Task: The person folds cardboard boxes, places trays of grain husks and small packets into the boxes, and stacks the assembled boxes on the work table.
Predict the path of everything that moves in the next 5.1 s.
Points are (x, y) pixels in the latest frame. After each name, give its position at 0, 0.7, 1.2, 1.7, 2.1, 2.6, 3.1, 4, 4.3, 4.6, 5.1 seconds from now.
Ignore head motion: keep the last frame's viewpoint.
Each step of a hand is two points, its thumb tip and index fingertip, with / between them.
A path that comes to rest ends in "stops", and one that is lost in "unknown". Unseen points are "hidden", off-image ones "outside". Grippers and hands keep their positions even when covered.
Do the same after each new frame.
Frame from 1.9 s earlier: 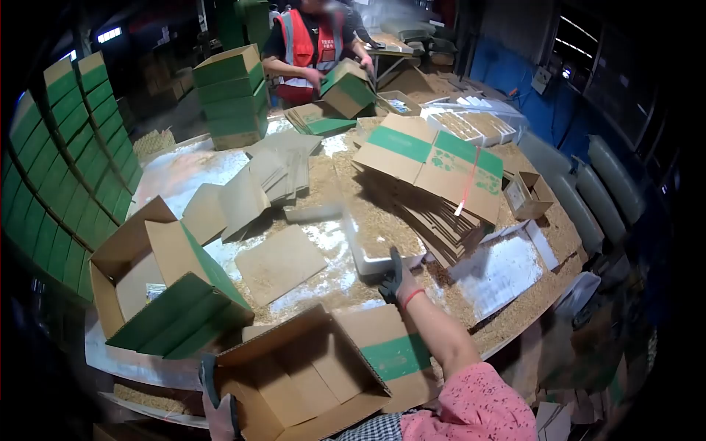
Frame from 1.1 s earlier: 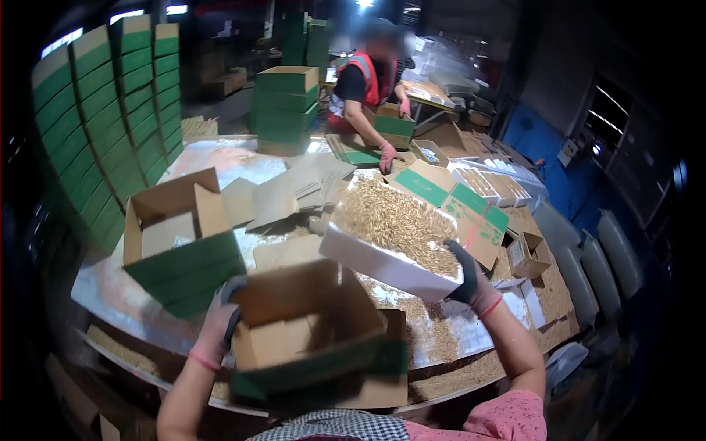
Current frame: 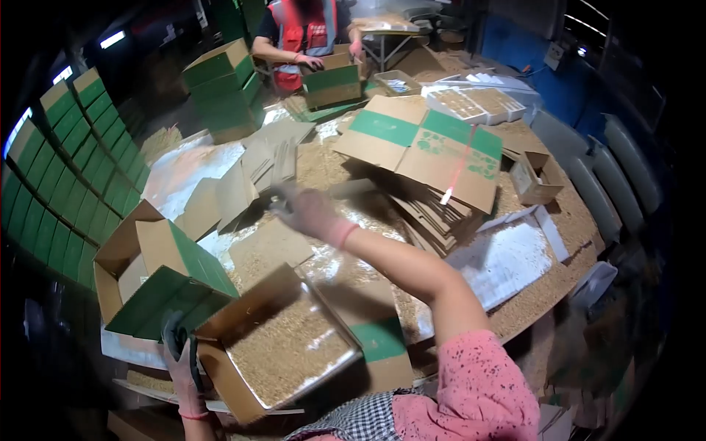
green and brown cardboard box: (276, 347) (286, 350) (286, 350) (286, 350) (270, 356) (236, 147) (121, 258) stops
green and brown cardboard box: (370, 336) (370, 336) (370, 336) (370, 336) (370, 336) (370, 336) (370, 336) (329, 358) (324, 351) (351, 325) (326, 337)
cardboard liner sheet: (268, 251) (274, 238) (278, 318) (293, 359) (273, 364) (222, 158) (95, 275) stops
left hand: (193, 344)/(182, 319) (252, 244)/(258, 218) (260, 380)/(277, 362) (192, 380)/(182, 352) (261, 379)/(226, 356) (105, 330)/(99, 314) (145, 329)/(132, 320) (264, 372)/(247, 332) (230, 334)/(212, 305) (402, 376)/(423, 352) (317, 350)/(288, 291)
right hand: (268, 214)/(276, 187) (299, 227)/(288, 220) (405, 291)/(405, 283) (366, 299)/(351, 280) (311, 327)/(314, 300) (301, 146)/(299, 135) (176, 234)/(172, 242) (356, 328)/(353, 286) (441, 398)/(435, 377) (346, 231)/(339, 198) (409, 324)/(403, 304)

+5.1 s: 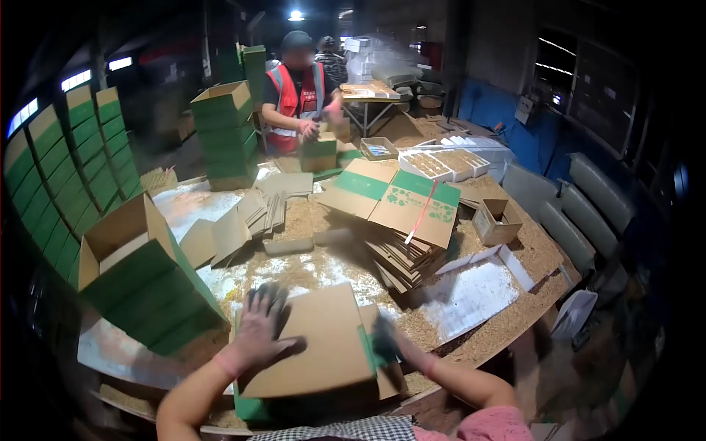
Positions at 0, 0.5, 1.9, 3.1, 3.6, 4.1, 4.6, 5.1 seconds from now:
green and brown cardboard box: (309, 344) (309, 352) (299, 359) (327, 357) (301, 339) (294, 353) stops
white foam tray of husks: hidden hidden (411, 247) (328, 337) (337, 322) (337, 322) hidden hidden
cardboard liner sheet: hidden hidden (421, 201) (421, 201) (421, 201) (407, 180) (323, 321) (300, 349)
left hand: (302, 344)/(281, 294) (251, 339)/(249, 318) (244, 345)/(237, 327) (264, 324)/(261, 306) (234, 297)/(224, 288) (378, 201)/(386, 174) (284, 372)/(308, 370) (250, 377)/(246, 354)
right hand: (379, 330)/(373, 317) (271, 407)/(270, 392) (404, 259)/(423, 274) (354, 333)/(357, 329) (409, 207)/(419, 199) (406, 204)/(413, 199) (388, 251)/(377, 226) (344, 328)/(319, 316)

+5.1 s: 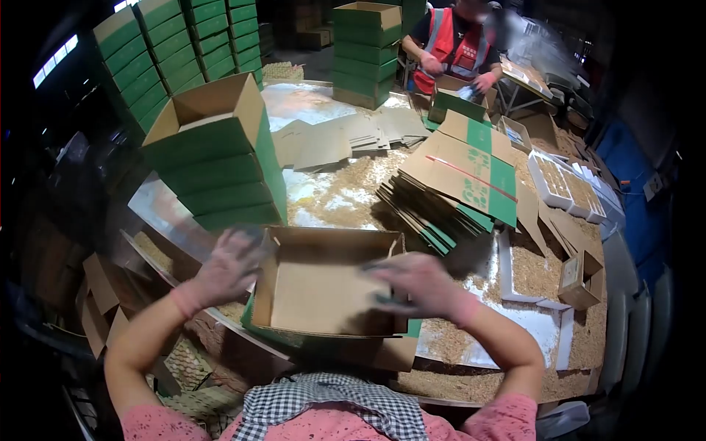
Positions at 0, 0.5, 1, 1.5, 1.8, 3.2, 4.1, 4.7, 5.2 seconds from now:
green and brown cardboard box: (329, 287) (322, 288) (306, 59) (199, 96) stops
green and brown cardboard box: (353, 347) (353, 347) (353, 347) (353, 347) (310, 297) (463, 343) (420, 322) (423, 289) (428, 296)
cardboard liner sheet: (325, 295) (306, 296) hidden hidden hidden hidden hidden hidden hidden
left hand: (264, 291)/(275, 267) (292, 302)/(271, 259) (169, 160)/(167, 146) (163, 189)/(150, 177) (287, 268)/(275, 258) (449, 377)/(482, 356) (355, 280)/(357, 246) (354, 272)/(349, 262) (364, 263)/(376, 245)
right hand: (382, 301)/(367, 273) (376, 291)/(386, 282) (360, 61)/(344, 67) (349, 159)/(356, 147) (425, 300)/(438, 298) (513, 222)/(545, 193) (317, 349)/(338, 323) (528, 269)/(534, 292) (536, 330)/(548, 313)

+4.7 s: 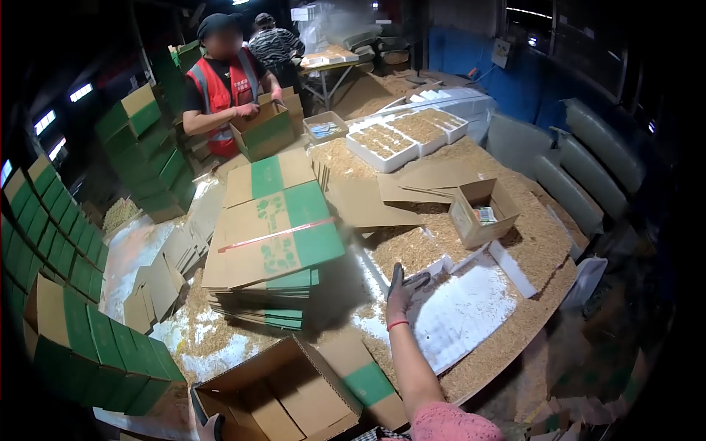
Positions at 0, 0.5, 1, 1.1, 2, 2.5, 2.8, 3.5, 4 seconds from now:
green and brown cardboard box: (278, 397) (277, 405) outside (307, 434) (279, 417) (279, 417) (279, 417) (212, 392) hidden
white foam tray of husks: (403, 251) (394, 297) (300, 395) (294, 391) (301, 409) (301, 409) hidden hidden hidden
cardboard liner sheet: (370, 204) (370, 204) (370, 204) (370, 204) (357, 205) (187, 370) (257, 436) (233, 401) hidden
left hand: (217, 414)/(214, 404) (210, 410)/(209, 389) (221, 422)/(213, 386) (218, 425)/(211, 389) (294, 293)/(282, 252) (217, 423)/(191, 383) (194, 423)/(181, 400) (191, 425)/(170, 394) unknown
right hand: (403, 267)/(431, 275) (442, 345)/(444, 319) (324, 430)/(329, 365) (319, 414)/(321, 360) (391, 243)/(382, 223) (277, 416)/(272, 398) (309, 436)/(289, 427) (270, 371)/(269, 355) (34, 293)/(43, 296)

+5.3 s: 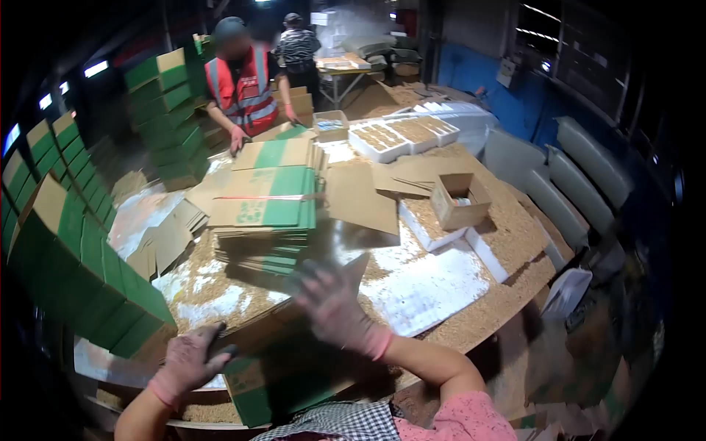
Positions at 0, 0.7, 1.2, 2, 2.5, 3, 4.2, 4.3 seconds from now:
green and brown cardboard box: (298, 342) (295, 345) (294, 351) (286, 337) (284, 328) (291, 318) (324, 359) (300, 348)
white foam tray of husks: (505, 240) (505, 240) (505, 240) (505, 240) (505, 240) (505, 236) (312, 310) (287, 324)
small brown box of packets: (460, 201) (460, 201) (460, 201) (461, 198) (411, 253) (363, 229) stops
left hand: (224, 350)/(214, 323) (339, 374)/(358, 350) (267, 354)/(240, 304) (235, 339)/(223, 315) (238, 306)/(236, 302) (248, 308)/(246, 300) (242, 314)/(253, 279) (226, 329)/(232, 298)
right hand: (319, 305)/(307, 282) (273, 267)/(260, 236) (340, 327)/(340, 305) (433, 204)/(458, 191) (419, 280)/(419, 268) (517, 252)/(532, 257) (359, 291)/(351, 275) (329, 320)/(333, 304)

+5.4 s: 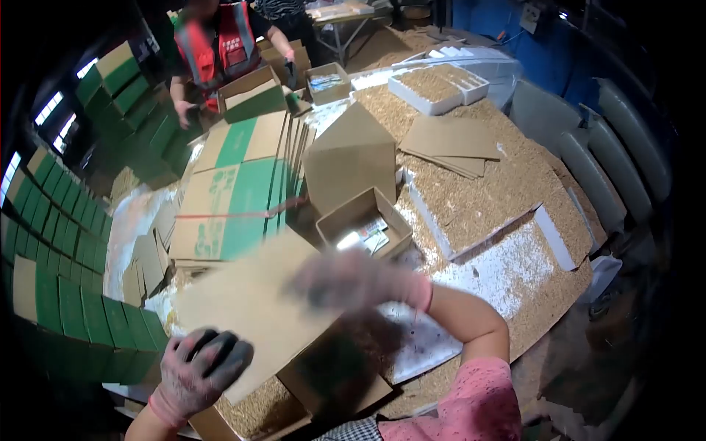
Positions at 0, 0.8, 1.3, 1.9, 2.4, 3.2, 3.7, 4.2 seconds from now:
green and brown cardboard box: (281, 386) (281, 386) (255, 387) (57, 265) hidden hidden hidden hidden
green and brown cardboard box: (348, 362) (348, 362) (348, 362) (348, 362) (348, 362) (254, 372) (252, 408) (281, 396)
cardboard liner sheet: (259, 309) (283, 369) (283, 369) hidden hidden hidden hidden hidden
small packet: hidden (258, 288) (261, 411) hidden hidden hidden hidden hidden
left hand: (230, 365)/(243, 352) (247, 417)/(242, 392) (241, 416)/(202, 396) unknown
right hand: (315, 297)/(300, 295) (283, 291)/(263, 279) (271, 400)/(247, 389) (70, 307)/(78, 288) unknown

